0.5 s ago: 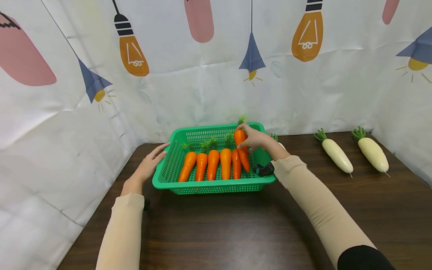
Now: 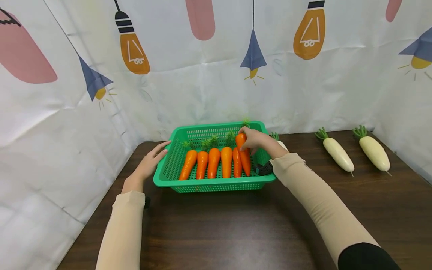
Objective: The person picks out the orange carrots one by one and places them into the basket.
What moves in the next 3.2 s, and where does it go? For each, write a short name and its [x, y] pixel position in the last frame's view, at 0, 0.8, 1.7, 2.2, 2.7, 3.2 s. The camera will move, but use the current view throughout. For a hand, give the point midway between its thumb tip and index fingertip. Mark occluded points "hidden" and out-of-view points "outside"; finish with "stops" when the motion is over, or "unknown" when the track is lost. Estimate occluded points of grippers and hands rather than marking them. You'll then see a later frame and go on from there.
right hand: [233, 142] [235, 144] [236, 146] [238, 149] [238, 150] [240, 145]

